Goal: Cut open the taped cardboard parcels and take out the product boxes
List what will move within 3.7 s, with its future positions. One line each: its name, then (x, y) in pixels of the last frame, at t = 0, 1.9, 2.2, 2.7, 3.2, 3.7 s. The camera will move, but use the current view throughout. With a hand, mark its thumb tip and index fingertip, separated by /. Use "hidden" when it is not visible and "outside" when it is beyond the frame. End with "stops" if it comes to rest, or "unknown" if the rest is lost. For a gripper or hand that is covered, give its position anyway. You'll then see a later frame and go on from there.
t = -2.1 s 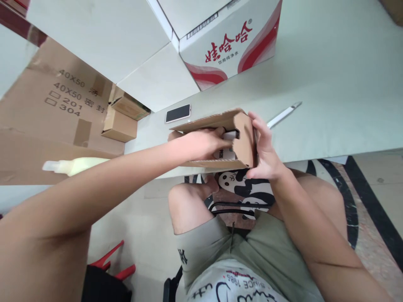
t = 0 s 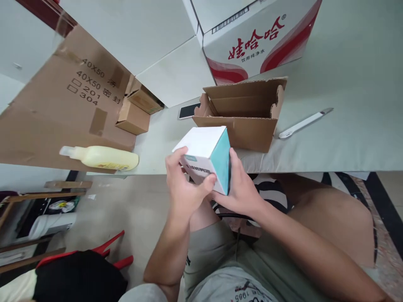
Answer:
open brown cardboard parcel: (241, 116) (241, 116) (241, 116) (241, 115) (248, 120) (249, 127)
white and teal product box: (205, 157) (202, 25) outside (367, 47) (333, 24) (335, 17)
left hand: (208, 172)/(181, 147) (187, 13)/(200, 30) (170, 33)/(187, 40) (188, 113)/(206, 117) (188, 112)/(204, 119) (191, 108)/(205, 119)
right hand: (209, 195)/(228, 147) (205, 14)/(212, 30) outside/(245, 3) (379, 42)/(382, 50) (353, 18)/(363, 9) (349, 6)/outside

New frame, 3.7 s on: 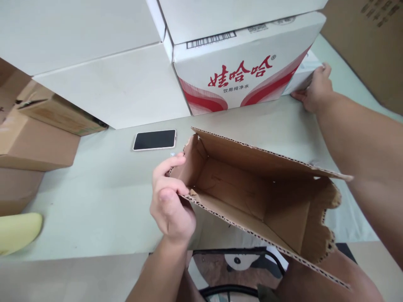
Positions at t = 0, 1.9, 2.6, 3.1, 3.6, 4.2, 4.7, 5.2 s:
open brown cardboard parcel: (258, 201) hidden (337, 51) hidden hidden hidden hidden (312, 66)
long narrow cardboard parcel: (35, 143) (35, 143) (35, 143) (35, 143) (35, 143) (33, 145) (92, 194) (172, 155)
left hand: (160, 190)/(189, 198) (140, 195)/(165, 181) (166, 172)/(192, 177) (157, 178)/(177, 190) (57, 210)/(73, 219) outside/(14, 250) (17, 226)/outside (136, 174)/(118, 166)

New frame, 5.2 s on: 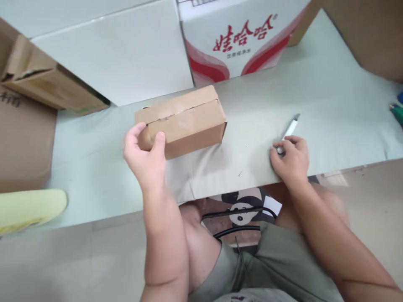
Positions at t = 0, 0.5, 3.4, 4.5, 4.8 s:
long narrow cardboard parcel: (183, 122) (254, 117) (268, 137) stops
white utility knife: (289, 133) hidden (340, 164) (361, 124) (362, 123)
left hand: (159, 131)/(141, 125) (230, 129)/(215, 121) (231, 155)/(247, 150) stops

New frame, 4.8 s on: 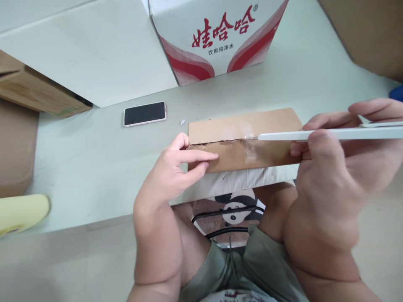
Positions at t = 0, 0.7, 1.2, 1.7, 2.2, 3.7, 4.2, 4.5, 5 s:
long narrow cardboard parcel: (244, 141) (245, 141) (244, 142) (243, 141) (244, 141) (244, 143) (253, 148) (241, 144) (245, 146)
white utility knife: (331, 134) (336, 131) (326, 135) (326, 130) (333, 135) (350, 144) (312, 135) (303, 127) (322, 124)
left hand: (204, 161)/(218, 157) (206, 161)/(217, 157) (205, 162)/(218, 157) (205, 162)/(218, 158) (205, 161)/(217, 158) (204, 162)/(213, 160) (195, 158)/(196, 181) (198, 158)/(219, 158) (188, 156)/(185, 167)
right hand: (313, 129)/(342, 118) (335, 126)/(330, 123) (329, 131)/(329, 131) (320, 129)/(323, 130) (329, 134)/(331, 135) (340, 141)/(367, 143) (296, 133)/(303, 124) (269, 143)/(273, 128) (316, 157)/(261, 152)

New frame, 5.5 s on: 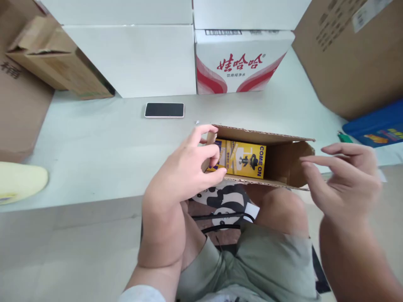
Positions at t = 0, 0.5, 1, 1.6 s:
long narrow cardboard parcel: (259, 158) (255, 163) (251, 152) (250, 148)
yellow product box: (239, 159) (245, 159) (241, 154) (234, 146)
left hand: (220, 169)/(208, 172) (224, 168)/(213, 131) (222, 154)/(216, 144) (220, 151)/(216, 147)
right hand: (307, 163)/(304, 168) (264, 168)/(272, 172) unknown

